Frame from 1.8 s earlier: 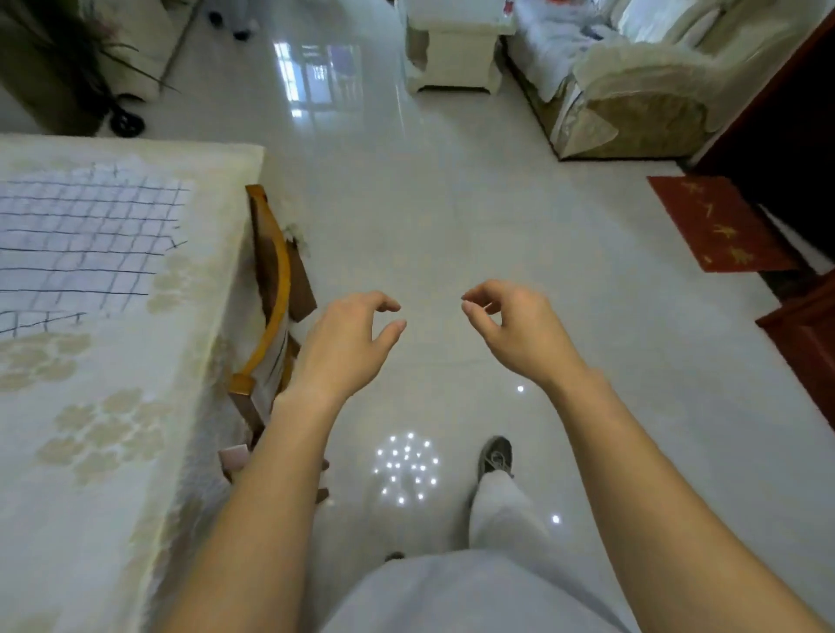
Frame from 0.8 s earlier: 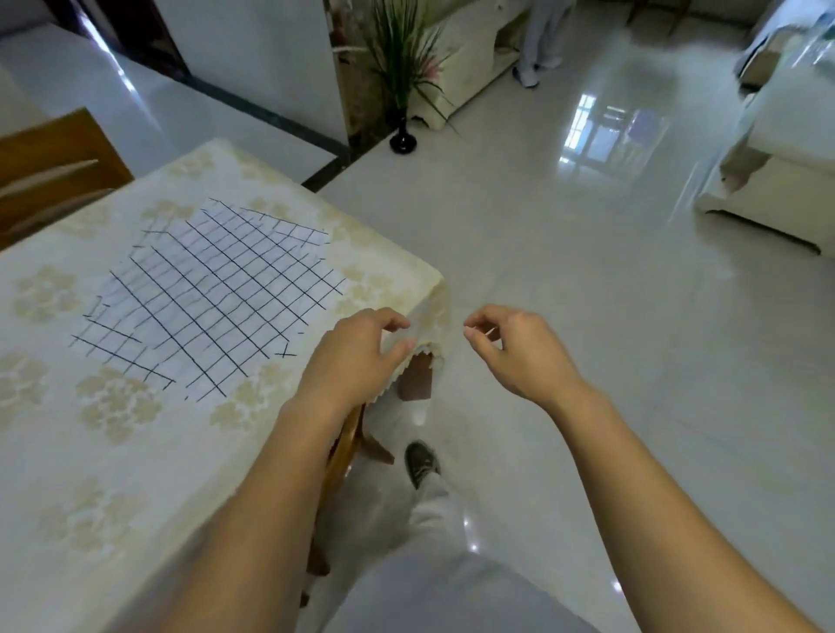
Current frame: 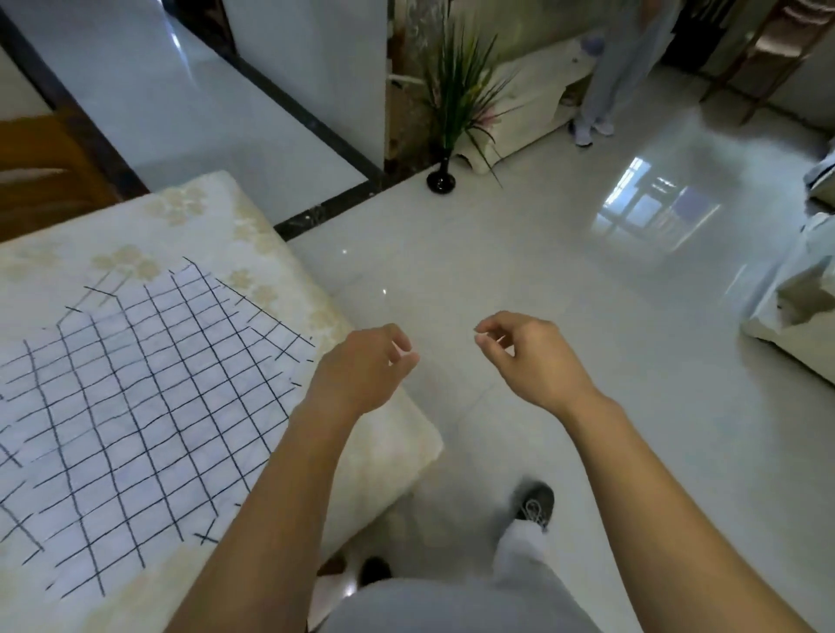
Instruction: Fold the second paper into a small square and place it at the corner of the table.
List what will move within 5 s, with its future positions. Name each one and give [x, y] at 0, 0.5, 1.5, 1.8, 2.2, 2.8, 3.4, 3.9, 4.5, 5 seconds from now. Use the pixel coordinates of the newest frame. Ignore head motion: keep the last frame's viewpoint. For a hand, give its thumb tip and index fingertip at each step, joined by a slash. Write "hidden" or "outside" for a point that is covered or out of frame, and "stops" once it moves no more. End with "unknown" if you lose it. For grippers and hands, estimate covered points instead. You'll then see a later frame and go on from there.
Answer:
white grid-patterned sheet: [141, 418] [141, 418] [141, 418] [141, 418] [164, 397] [178, 371] [185, 381] [186, 378] [183, 371] [183, 367]
left hand: [414, 353]/[408, 352] [417, 276]/[402, 278] [293, 249]/[250, 258] [226, 269]/[184, 286] [252, 338]/[201, 372] [235, 311]/[189, 335] [178, 377]/[145, 411] [123, 437]/[85, 467] [223, 339]/[191, 364] [211, 334]/[183, 361]
right hand: [479, 336]/[477, 334] [440, 240]/[434, 242] [318, 212]/[302, 215] [232, 224]/[221, 227] [204, 325]/[151, 325] [214, 294]/[189, 299] [143, 323]/[102, 326] [81, 339]/[35, 341] [201, 310]/[157, 317] [191, 331]/[147, 343]

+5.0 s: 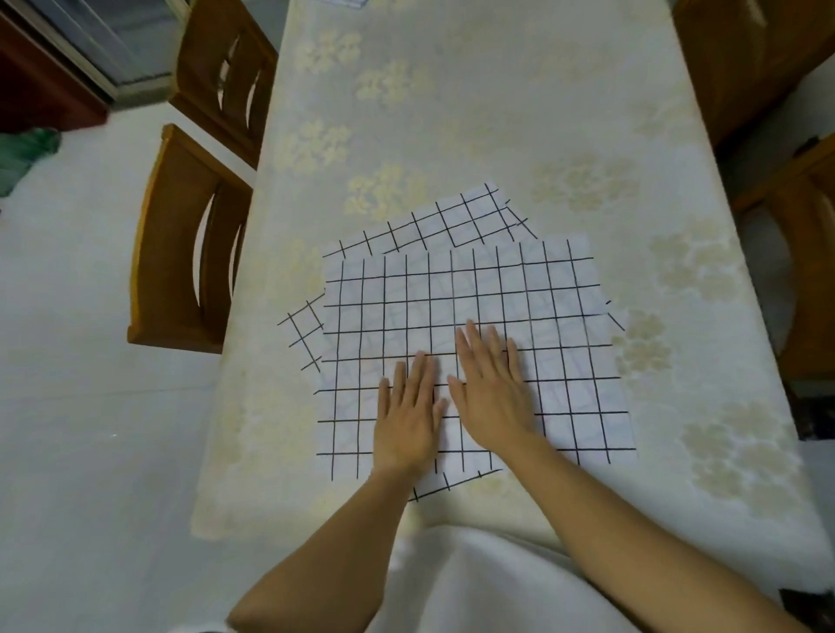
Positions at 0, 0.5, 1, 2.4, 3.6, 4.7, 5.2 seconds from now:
white grid-patterned sheet: [468, 355] [466, 354] [468, 356] [469, 369] [408, 363] [392, 369] [387, 366]
left hand: [438, 396]/[427, 358] [421, 301]/[415, 271] [403, 289]/[387, 256] [453, 401]/[439, 338] [340, 379]/[332, 348] [328, 396]/[328, 351] [441, 421]/[438, 359]
right hand: [454, 379]/[468, 335] [439, 300]/[449, 260] [498, 277]/[528, 242] [523, 318]/[510, 299] [368, 398]/[382, 341] [391, 409]/[393, 354] [443, 356]/[440, 324]

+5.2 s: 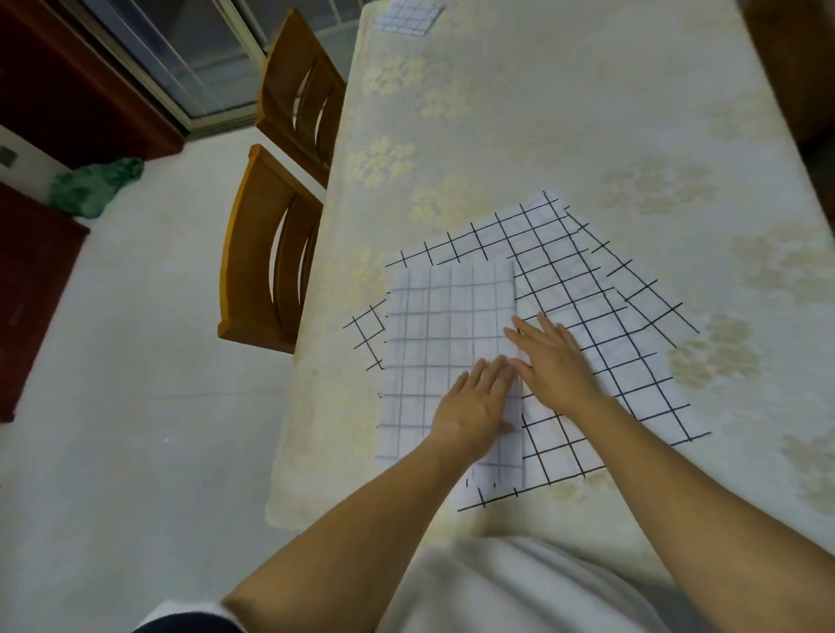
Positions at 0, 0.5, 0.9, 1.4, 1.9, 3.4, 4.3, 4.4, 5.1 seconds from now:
white grid-patterned sheet: [451, 368] [445, 367] [446, 366] [445, 366] [457, 367] [520, 370] [524, 369] [526, 369] [486, 366]
left hand: [510, 422]/[507, 360] [495, 441]/[503, 363] [496, 462]/[507, 364] [483, 412]/[508, 356] [502, 381]/[527, 363] [491, 389]/[489, 319] [507, 409]/[504, 305] [507, 409]/[504, 305] [455, 352]/[430, 307]
right hand: [512, 358]/[508, 326] [504, 353]/[505, 311] [508, 305]/[514, 265] [526, 360]/[536, 354] [520, 401]/[526, 407] [540, 350]/[551, 315] [624, 341]/[639, 352] [627, 356]/[657, 375] [507, 315]/[503, 290]

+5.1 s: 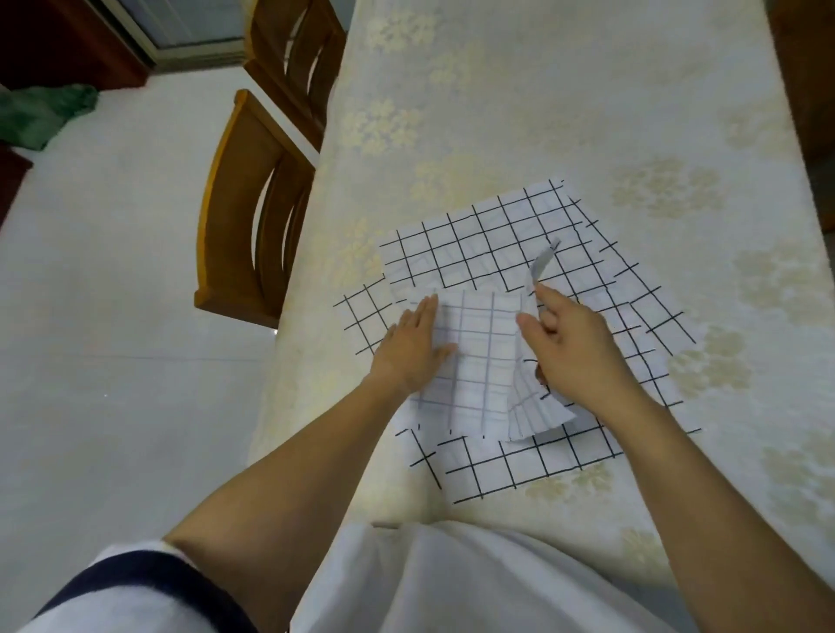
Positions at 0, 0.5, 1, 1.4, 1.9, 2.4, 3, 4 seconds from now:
white grid-patterned sheet: [489, 362] [450, 353] [457, 360] [463, 362] [459, 360] [465, 362] [470, 366] [477, 368]
left hand: [454, 343]/[431, 293] [395, 345]/[388, 326] [405, 369]/[394, 325] [450, 377]/[443, 323] [506, 430]/[477, 345] [530, 419]/[512, 359] [527, 430]/[522, 365] [498, 439]/[557, 412]
right hand: [524, 313]/[520, 286] [439, 363]/[446, 319] [474, 419]/[475, 364] [520, 340]/[521, 326] [506, 295]/[512, 298] [522, 295]/[518, 283] [524, 304]/[523, 285] [530, 354]/[535, 316]

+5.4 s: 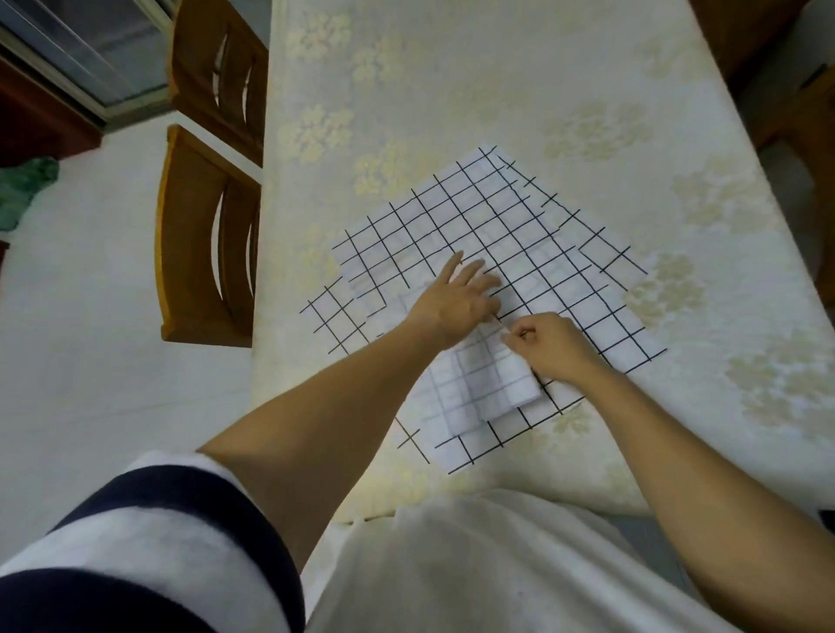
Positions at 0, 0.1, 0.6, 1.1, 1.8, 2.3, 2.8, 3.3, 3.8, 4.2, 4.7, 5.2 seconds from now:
white grid-patterned sheet: [467, 360] [483, 370] [521, 339] [513, 346] [501, 342] [496, 344] [502, 341] [500, 336] [490, 337] [486, 340] [493, 340] [495, 334]
left hand: [482, 314]/[491, 306] [481, 300]/[480, 295] [424, 300]/[419, 309] [447, 296]/[445, 297] [490, 380]/[463, 307] [455, 388]/[425, 299] [481, 384]/[467, 296] [498, 394]/[466, 290] [501, 390]/[463, 288] [491, 361]/[477, 306] [486, 374]/[474, 308] [509, 379]/[468, 287]
right hand: [503, 336]/[512, 348] [512, 330]/[521, 341] [558, 282]/[556, 279] [536, 281]/[529, 272] [474, 347]/[479, 302] [510, 328]/[541, 273] [507, 297]/[532, 271] [538, 314]/[543, 311] [513, 311]/[509, 304] [500, 319]/[496, 302] [525, 312]/[521, 307] [534, 314]/[527, 308]

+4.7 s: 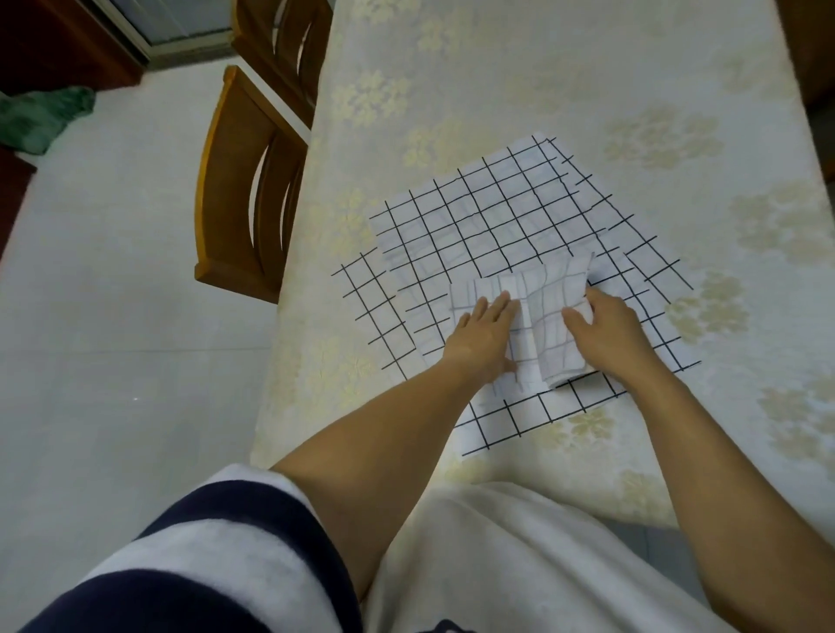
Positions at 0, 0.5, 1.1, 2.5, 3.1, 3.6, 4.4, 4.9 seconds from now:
white grid-patterned sheet: [526, 332] [529, 326] [481, 335] [539, 342] [534, 343] [535, 345] [530, 345] [527, 343]
left hand: [512, 365]/[510, 298] [534, 374]/[508, 276] [465, 326]/[443, 283] [508, 295]/[493, 302] [470, 316]/[475, 305] [506, 348]/[516, 304] [493, 341]/[497, 296] [476, 344]/[464, 302]
right hand: [566, 308]/[561, 303] [576, 311]/[567, 305] [490, 315]/[490, 276] [560, 313]/[568, 314] [572, 306]/[574, 296] [512, 350]/[524, 304] [515, 332]/[526, 290] [552, 336]/[572, 297]

